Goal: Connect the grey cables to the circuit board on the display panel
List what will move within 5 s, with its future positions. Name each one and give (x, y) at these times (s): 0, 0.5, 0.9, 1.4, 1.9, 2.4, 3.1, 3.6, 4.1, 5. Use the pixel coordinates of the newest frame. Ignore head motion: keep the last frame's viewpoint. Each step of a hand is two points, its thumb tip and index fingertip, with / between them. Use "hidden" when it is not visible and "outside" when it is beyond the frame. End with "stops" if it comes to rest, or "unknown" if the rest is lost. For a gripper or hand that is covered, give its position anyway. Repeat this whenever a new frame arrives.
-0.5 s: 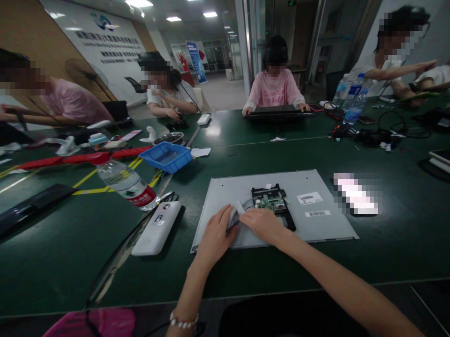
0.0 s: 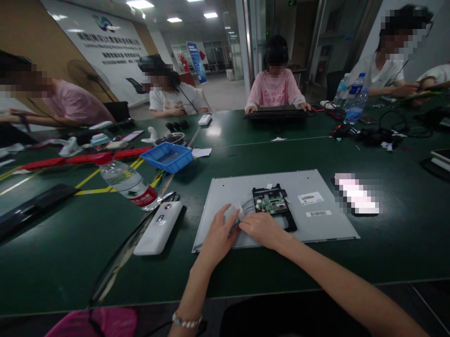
grey cable bundle: (236, 223) (240, 218) (243, 214) (243, 213) (246, 211) (248, 207) (245, 209) (239, 218) stops
long white tape strip: (239, 210) (238, 207) (239, 210) (240, 211) (241, 212) (241, 211) (239, 210) (236, 204) (233, 198) (232, 198)
left hand: (235, 227)/(241, 211) (237, 228)/(245, 213) (241, 222)/(245, 211) (242, 218)/(243, 206) (242, 219)/(242, 203) (250, 227)/(253, 212) (244, 227)/(249, 228) (233, 211)/(238, 208) (239, 211)/(239, 206) (275, 196)/(276, 187)
right hand: (246, 229)/(245, 230) (247, 231)/(245, 232) (241, 255)/(240, 230) (243, 271)/(241, 235) (246, 262)/(244, 242) (277, 213)/(269, 210) (294, 212)/(291, 203) (293, 215)/(290, 210) (293, 212)/(290, 197) (293, 210)/(285, 197)

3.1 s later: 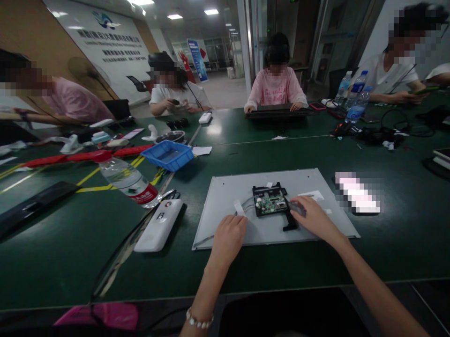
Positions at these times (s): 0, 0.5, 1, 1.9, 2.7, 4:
grey cable bundle: (245, 207) (227, 224) stops
long white tape strip: (239, 208) (236, 202) (232, 196) stops
left hand: (244, 225)/(249, 226) (233, 209)/(237, 206) (239, 209)/(239, 204) (275, 195)/(276, 185) (266, 181)/(269, 182) (257, 215)/(258, 182)
right hand: (294, 211)/(291, 202) (293, 213)/(290, 209) (293, 211)/(290, 196) (292, 208)/(285, 196) (291, 203)/(284, 201) (282, 211)/(276, 180)

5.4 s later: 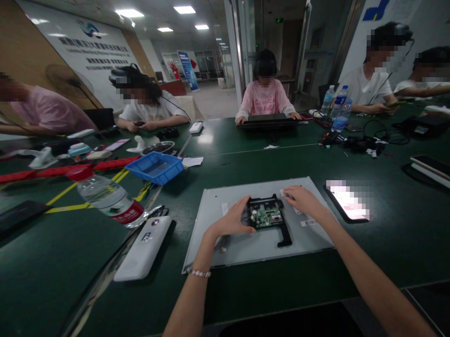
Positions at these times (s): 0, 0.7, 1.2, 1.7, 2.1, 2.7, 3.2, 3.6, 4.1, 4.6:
short white tape piece: hidden hidden hidden hidden hidden (299, 206) (296, 207) (294, 206) (287, 208) (285, 212)
left hand: (253, 232)/(250, 196) (254, 231)/(251, 196) (254, 231)/(251, 196) (255, 231)/(252, 196) (254, 231)/(251, 196) (254, 230)/(251, 196) (252, 230)/(250, 195) (252, 230)/(250, 195) (266, 215)/(268, 200) (250, 202)/(250, 193)
right hand: (286, 196)/(282, 195) (282, 192)/(278, 191) (258, 198)/(257, 201) (259, 200)/(255, 200) (267, 198)/(262, 193) (302, 208)/(295, 204) (300, 208)/(295, 203) (296, 204)/(293, 203) (288, 208)/(288, 206) (287, 211)/(286, 210)

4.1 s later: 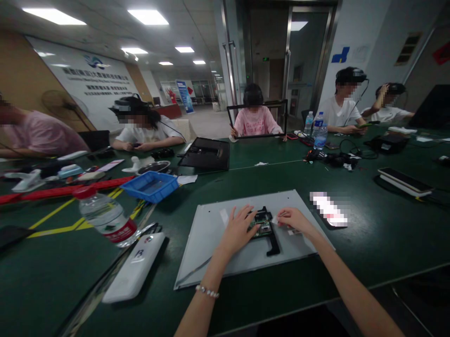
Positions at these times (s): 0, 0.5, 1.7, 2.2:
left hand: (258, 226)/(259, 213) (243, 215)/(243, 207) (221, 221)/(226, 212) (217, 215)/(219, 209)

